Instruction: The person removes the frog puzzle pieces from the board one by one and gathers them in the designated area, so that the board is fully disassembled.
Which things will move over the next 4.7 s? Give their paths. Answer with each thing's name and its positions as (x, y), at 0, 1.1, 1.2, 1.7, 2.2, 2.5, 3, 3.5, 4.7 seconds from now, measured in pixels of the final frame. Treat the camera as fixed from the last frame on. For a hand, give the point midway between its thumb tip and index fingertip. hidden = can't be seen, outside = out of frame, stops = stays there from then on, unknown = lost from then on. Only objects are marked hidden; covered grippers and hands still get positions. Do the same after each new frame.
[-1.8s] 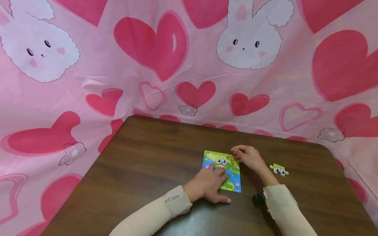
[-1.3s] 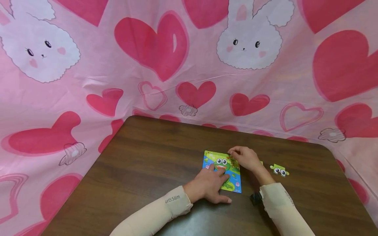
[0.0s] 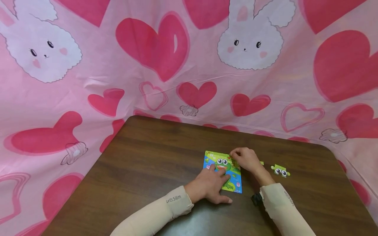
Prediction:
green puzzle piece with tree: (234, 162) (233, 161) (234, 161) (238, 160) (250, 159) (256, 159) (273, 161) (290, 166) (303, 175)
right hand: (231, 156) (233, 158) (233, 157) (239, 154) (251, 153) (257, 152) (273, 154) (289, 159) (306, 168)

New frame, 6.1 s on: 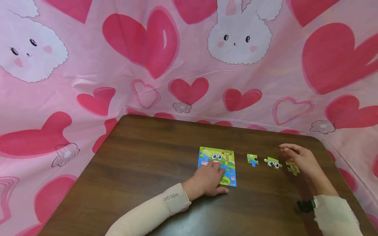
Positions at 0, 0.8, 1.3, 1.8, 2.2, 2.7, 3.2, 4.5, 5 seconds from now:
left hand: (227, 183) (226, 186) (228, 190) stops
right hand: (284, 148) (258, 144) (250, 144) (240, 143) (230, 145) (223, 147) (217, 149) (207, 152) (205, 152)

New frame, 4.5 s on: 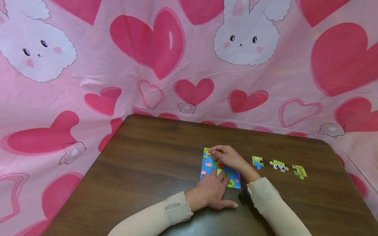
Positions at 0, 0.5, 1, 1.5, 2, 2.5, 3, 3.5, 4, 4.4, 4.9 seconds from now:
blue puzzle piece with pink lotus: (209, 164) (209, 164) (209, 164) (209, 163) (210, 164) (212, 160) (223, 159) (233, 159) (242, 162) (252, 167) (260, 172)
right hand: (211, 153) (209, 153) (210, 158) (211, 160) (211, 162) (213, 157) (225, 155) (233, 155) (243, 157) (253, 161) (261, 168)

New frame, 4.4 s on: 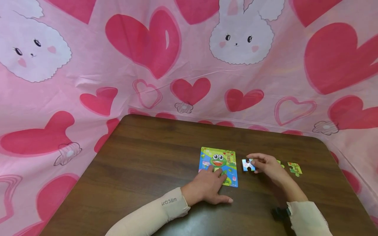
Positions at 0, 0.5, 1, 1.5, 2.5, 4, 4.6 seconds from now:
blue puzzle piece with pink lotus: (249, 165) (256, 170) (257, 175) (257, 177) (255, 177) (253, 180) (253, 180)
right hand: (249, 160) (258, 166) (258, 171) (259, 173) (261, 172) (246, 162) (230, 157)

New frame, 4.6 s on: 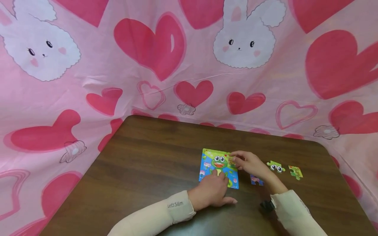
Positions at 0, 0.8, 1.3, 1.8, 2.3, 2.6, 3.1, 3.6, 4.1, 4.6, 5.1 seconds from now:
right hand: (232, 158) (223, 157) (219, 156) (216, 157) (218, 156) (219, 156) (219, 157) (219, 157) (220, 158) (220, 159) (224, 156)

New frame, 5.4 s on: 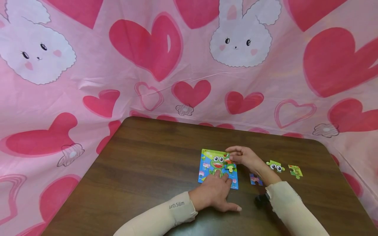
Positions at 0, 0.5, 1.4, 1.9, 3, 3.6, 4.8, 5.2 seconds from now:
puzzle piece with frog mouth: (230, 163) (243, 165) (269, 174) (278, 180) (280, 182) (278, 182) (277, 185) (277, 185)
left hand: (237, 196) (237, 197) (236, 198) (236, 198) (235, 199) (235, 199) (226, 194) (229, 198)
right hand: (228, 155) (241, 156) (269, 165) (277, 171) (283, 171) (284, 171) (263, 163) (249, 160)

